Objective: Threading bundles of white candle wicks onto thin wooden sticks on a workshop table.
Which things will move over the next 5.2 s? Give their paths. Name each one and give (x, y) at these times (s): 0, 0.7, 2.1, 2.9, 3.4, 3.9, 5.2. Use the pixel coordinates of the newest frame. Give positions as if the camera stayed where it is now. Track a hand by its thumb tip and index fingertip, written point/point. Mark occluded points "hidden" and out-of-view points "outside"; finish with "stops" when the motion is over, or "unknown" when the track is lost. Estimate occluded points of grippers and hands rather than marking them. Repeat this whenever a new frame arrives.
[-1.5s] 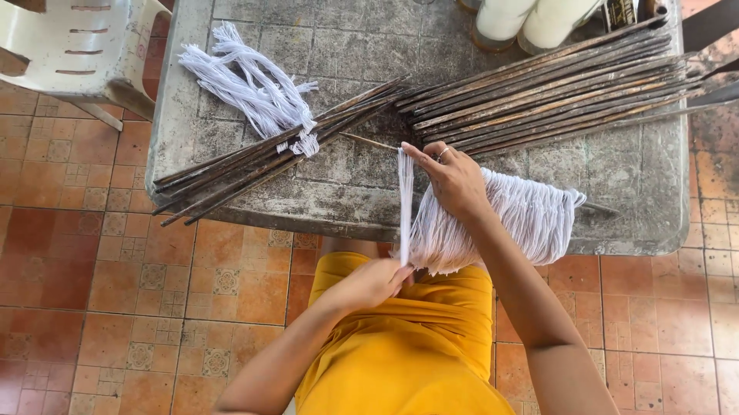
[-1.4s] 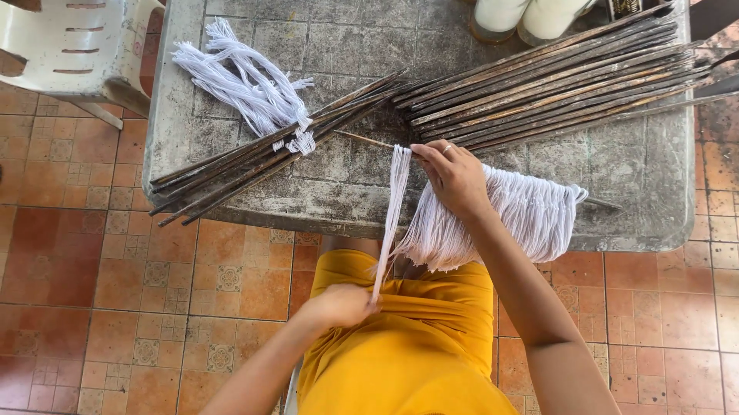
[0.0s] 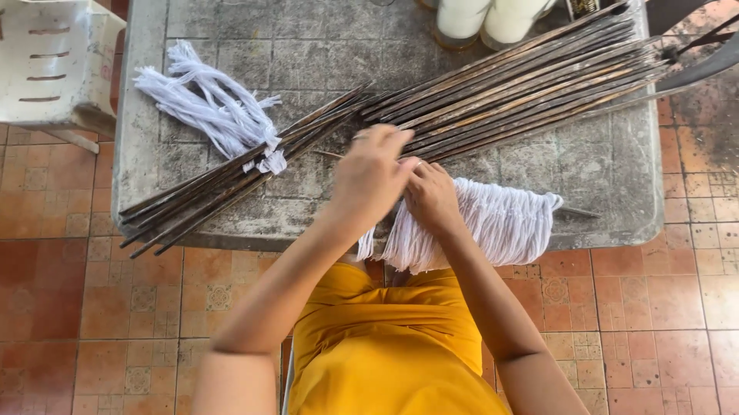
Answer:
wooden stick loaded with white wicks: (471, 214) (478, 216) (461, 221) (428, 236) (439, 241) (438, 238) (440, 228)
small bundle of white wicks: (369, 231) (381, 188) (371, 214) (343, 229) (229, 235) hidden hidden
thin dark wooden stick: (560, 122) (554, 116) (172, 244) (339, 177) (170, 165) outside hidden
left hand: (413, 165)/(411, 136) (515, 140)/(516, 128) (275, 213)/(277, 206) (335, 213)/(329, 187) (203, 185)/(199, 172) (77, 35)/(93, 57) (354, 197)/(357, 187)
right hand: (401, 182)/(403, 181) (395, 177)/(387, 162) (402, 185)/(393, 173) (363, 201)/(341, 201) (380, 192)/(360, 187) (375, 191)/(363, 188) (431, 211)/(417, 186)

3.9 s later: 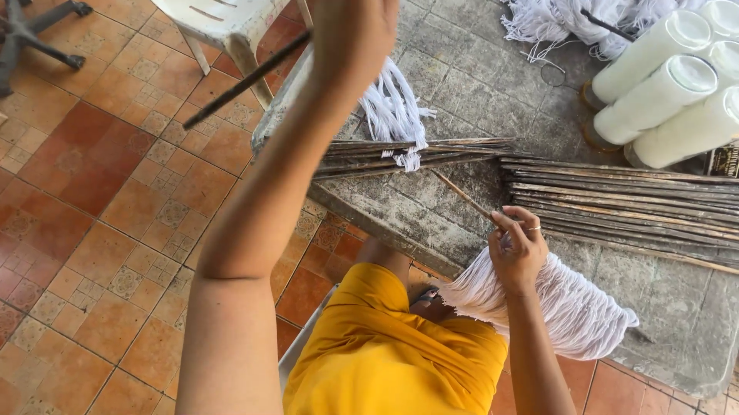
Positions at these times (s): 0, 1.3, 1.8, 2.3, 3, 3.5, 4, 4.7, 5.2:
wooden stick loaded with white wicks: (543, 293) (544, 285) (555, 293) (553, 305) (568, 305) (573, 301) (575, 304) (561, 319) (589, 369)
left hand: (405, 2)/(400, 21) (469, 222)/(477, 215) (473, 223)/(475, 217) (509, 264)/(525, 256) (538, 271)/(537, 243) (522, 250)/(521, 256) (515, 265)/(532, 226) (513, 274)/(538, 252) (542, 326)/(570, 321)
right hand: (497, 226)/(493, 218) (545, 267)/(552, 240) (662, 329)/(675, 322) (616, 332)/(619, 312) (647, 351)/(655, 332) (653, 350)/(660, 331) (649, 352)/(658, 332) (659, 372)/(666, 352) outside/(667, 404)

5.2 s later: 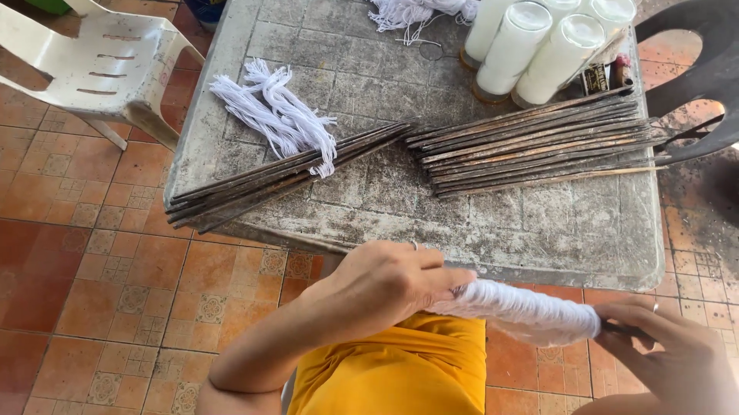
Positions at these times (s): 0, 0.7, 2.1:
wooden stick loaded with white wicks: (514, 308) (484, 246) (481, 230)
left hand: (447, 286)/(466, 273) (450, 199)/(450, 194) (448, 204)/(445, 204)
right hand: (603, 334)/(596, 312) (505, 201)/(501, 182) (458, 197)/(452, 184)

